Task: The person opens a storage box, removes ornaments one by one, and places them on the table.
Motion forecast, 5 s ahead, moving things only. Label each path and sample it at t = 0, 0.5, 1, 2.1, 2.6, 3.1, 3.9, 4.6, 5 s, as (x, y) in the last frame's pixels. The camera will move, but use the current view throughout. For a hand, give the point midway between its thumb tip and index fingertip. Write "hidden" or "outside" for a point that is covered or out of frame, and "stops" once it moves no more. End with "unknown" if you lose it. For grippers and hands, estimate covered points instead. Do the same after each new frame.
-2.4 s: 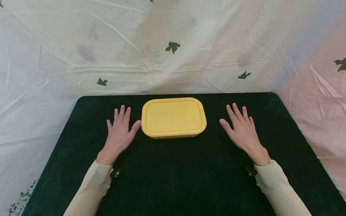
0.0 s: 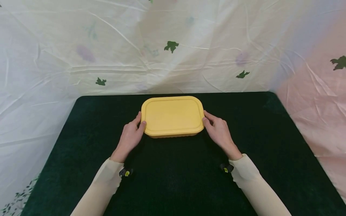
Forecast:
yellow box lid: (173, 115) (173, 113) (174, 110) (201, 112) (217, 114) (230, 116) (245, 118) (250, 121) (249, 124)
left hand: (144, 115) (143, 113) (143, 110) (168, 112) (183, 114) (197, 115) (213, 118) (221, 125) (221, 127)
right hand: (204, 113) (205, 112) (208, 111) (236, 113) (251, 115) (264, 118) (279, 120) (280, 123) (280, 125)

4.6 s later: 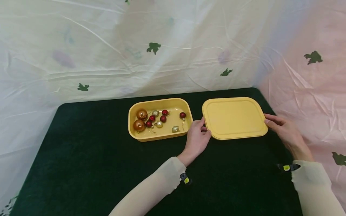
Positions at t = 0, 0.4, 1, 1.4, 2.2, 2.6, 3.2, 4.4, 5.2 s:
left hand: (208, 123) (208, 125) (206, 125) (206, 125) (216, 132) (207, 131) (160, 121) (136, 116) (136, 116)
right hand: (264, 118) (263, 119) (261, 119) (259, 120) (257, 118) (246, 115) (220, 117) (175, 124) (171, 128)

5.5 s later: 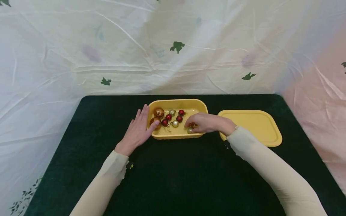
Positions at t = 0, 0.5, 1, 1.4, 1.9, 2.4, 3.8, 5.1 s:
small glittery gold ornament: (190, 130) (190, 130) (189, 123) (191, 126) (192, 140) (189, 152) (187, 155) (187, 155)
right hand: (188, 130) (189, 130) (189, 123) (192, 126) (193, 140) (190, 152) (189, 142) (173, 123)

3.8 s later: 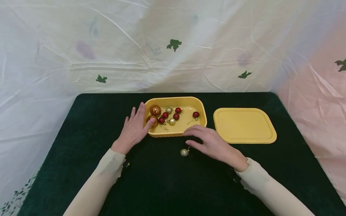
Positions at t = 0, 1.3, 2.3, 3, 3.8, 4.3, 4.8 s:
small smooth gold ornament: (172, 122) (172, 122) (171, 120) (178, 118) (190, 124) (198, 132) (204, 140)
right hand: (185, 140) (170, 121) (169, 121) (177, 118) (190, 125) (198, 133) (203, 142)

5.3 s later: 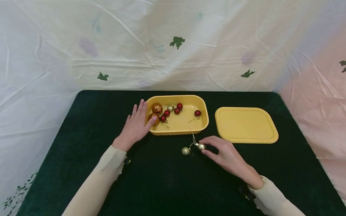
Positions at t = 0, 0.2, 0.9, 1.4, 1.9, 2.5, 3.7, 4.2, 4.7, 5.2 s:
right hand: (202, 147) (201, 149) (199, 150) (198, 152) (199, 150) (195, 131) (163, 119) (156, 119) (152, 120) (153, 120)

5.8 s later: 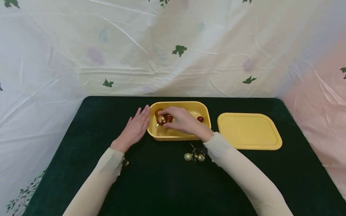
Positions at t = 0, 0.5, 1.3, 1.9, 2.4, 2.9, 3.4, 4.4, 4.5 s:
large shiny copper ornament: (162, 119) (169, 120) (183, 127) (201, 132) (214, 140) (219, 147) (218, 151) (214, 154) (214, 154)
right hand: (162, 120) (170, 120) (184, 128) (201, 132) (215, 140) (219, 146) (218, 150) (214, 153) (214, 153)

